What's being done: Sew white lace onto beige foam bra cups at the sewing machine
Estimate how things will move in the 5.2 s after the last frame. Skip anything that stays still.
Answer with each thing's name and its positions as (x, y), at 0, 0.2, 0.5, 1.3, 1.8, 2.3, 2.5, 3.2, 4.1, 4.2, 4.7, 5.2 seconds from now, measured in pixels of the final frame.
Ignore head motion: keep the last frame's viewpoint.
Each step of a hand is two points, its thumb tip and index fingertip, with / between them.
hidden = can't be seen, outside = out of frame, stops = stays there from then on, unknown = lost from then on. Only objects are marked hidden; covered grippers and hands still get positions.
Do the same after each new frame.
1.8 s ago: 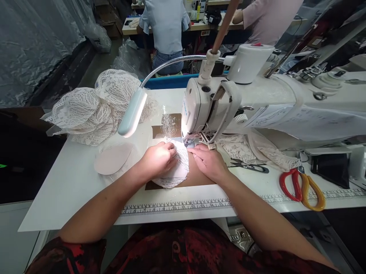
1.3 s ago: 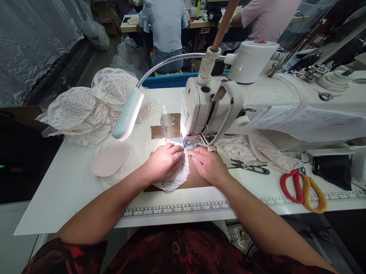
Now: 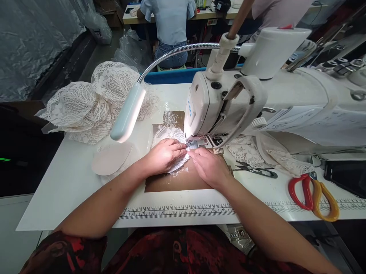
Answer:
beige foam bra cup with white lace: (170, 148) (170, 147) (169, 144) stops
left hand: (183, 157)/(189, 152) (183, 156)/(189, 151) (182, 155)/(187, 148) (181, 162)/(185, 159) (181, 161)/(187, 156) (183, 163)/(186, 159) (182, 164)/(180, 162) (178, 164)/(177, 164) (177, 165)/(184, 167) (177, 166)/(185, 167) (177, 166)/(185, 168) (184, 165)/(188, 160)
right hand: (196, 158)/(188, 155) (195, 157)/(187, 152) (195, 156)/(187, 150) (197, 159)/(186, 156) (196, 161)/(187, 159) (198, 159)/(190, 156) (196, 159)/(190, 157) (193, 166)/(185, 161) (197, 169)/(187, 168) stops

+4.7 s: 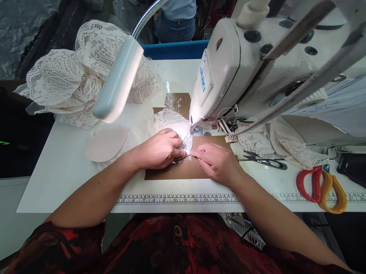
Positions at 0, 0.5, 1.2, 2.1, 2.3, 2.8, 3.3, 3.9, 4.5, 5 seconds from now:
beige foam bra cup with white lace: (174, 129) (173, 127) (173, 126) (171, 122) (173, 122) (173, 125) (171, 122) stops
left hand: (179, 154)/(187, 156) (187, 153)/(191, 148) (189, 150)/(192, 143) (184, 142)/(188, 132) (185, 147)/(191, 141) (185, 148)/(189, 146) (187, 142)/(186, 143) (188, 145)/(192, 139) stops
right hand: (202, 157)/(190, 155) (199, 157)/(189, 156) (200, 154)/(192, 154) (204, 145)/(193, 138) (203, 144)/(193, 135) (200, 148)/(190, 144) (204, 145)/(193, 139) (206, 146)/(194, 141) (202, 144)/(192, 138) (202, 145)/(191, 140)

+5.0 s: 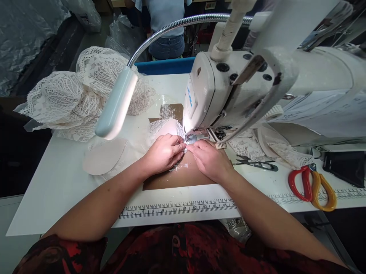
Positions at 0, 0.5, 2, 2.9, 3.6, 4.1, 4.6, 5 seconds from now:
beige foam bra cup with white lace: (167, 131) (167, 131) (146, 125) stops
beige foam bra cup with white lace: (104, 157) (104, 157) (85, 177) (180, 174) (180, 169) (173, 162) (171, 164) (170, 163)
left hand: (184, 152)/(187, 146) (185, 152)/(186, 146) (88, 166)/(82, 170) (179, 146)/(183, 140) (185, 158)/(188, 147) (179, 151)/(186, 146) (186, 166)/(187, 154) (184, 164)/(187, 153)
right hand: (197, 152)/(187, 147) (197, 154)/(189, 151) (195, 153)/(187, 148) (192, 161)/(188, 156) (194, 154)/(191, 152) (195, 151)/(189, 147) (200, 150)/(190, 147) (200, 155)/(189, 153)

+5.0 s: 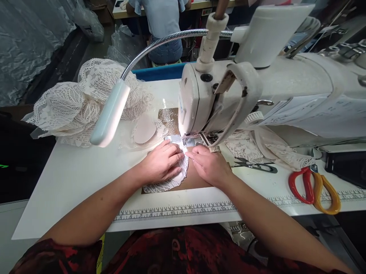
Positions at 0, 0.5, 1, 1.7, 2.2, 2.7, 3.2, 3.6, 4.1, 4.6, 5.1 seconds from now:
beige foam bra cup with white lace: (168, 167) (165, 161) (165, 160) (166, 159) (167, 159) (167, 159) (168, 155) (166, 150) (166, 147) stops
left hand: (181, 167)/(185, 157) (179, 160)/(185, 151) (177, 158)/(186, 154) (180, 159)/(187, 153) (182, 160)/(188, 152) (182, 160)/(186, 151) (181, 155)/(186, 148) (177, 152)/(183, 142) (178, 161)/(185, 152) (177, 158)/(178, 154) (177, 152)/(173, 159)

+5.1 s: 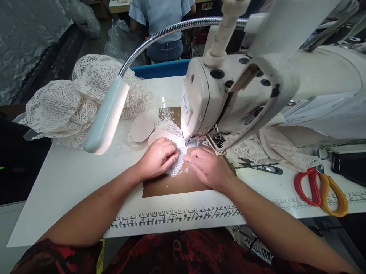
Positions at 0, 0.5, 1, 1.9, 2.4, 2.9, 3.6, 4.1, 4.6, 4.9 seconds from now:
beige foam bra cup with white lace: (167, 147) (167, 146) (167, 146) (167, 145) (166, 144) (166, 145) (166, 143) (166, 140) (163, 138) (162, 137)
left hand: (179, 154)/(174, 160) (184, 163)/(188, 153) (181, 164)/(187, 154) (179, 169)/(185, 166) (179, 169)/(184, 166) (178, 168)/(184, 165) (181, 159)/(186, 150) (181, 157)/(187, 150) (180, 153)/(186, 145) (179, 153)/(184, 143)
right hand: (194, 163)/(184, 160) (193, 163)/(185, 160) (194, 163)/(187, 159) (191, 173)/(185, 170) (192, 171)/(187, 169) (194, 171)/(186, 168) (194, 170)/(186, 168) (196, 161)/(187, 157) (198, 158)/(186, 151) (199, 158)/(187, 151)

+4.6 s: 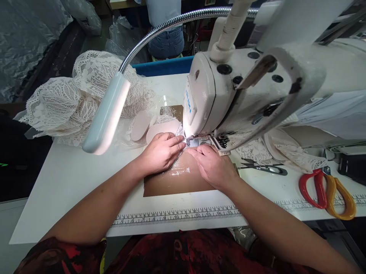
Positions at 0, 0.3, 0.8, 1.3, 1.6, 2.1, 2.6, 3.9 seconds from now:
beige foam bra cup with white lace: (164, 137) (164, 136) (169, 157) (166, 156) (166, 155) (164, 152) (163, 147) (155, 138)
left hand: (181, 152)/(188, 145) (180, 153)/(186, 143) (183, 165)/(182, 155) (186, 166)/(189, 154) (186, 163)/(189, 151) (186, 164)/(189, 154) (182, 156)/(186, 149) (170, 147)/(172, 139)
right hand: (200, 157)/(188, 150) (201, 158)/(189, 150) (203, 156)/(193, 149) (198, 165)/(190, 161) (199, 164)/(190, 159) (198, 168)/(192, 167) (197, 166)/(189, 160) (193, 160)/(187, 154)

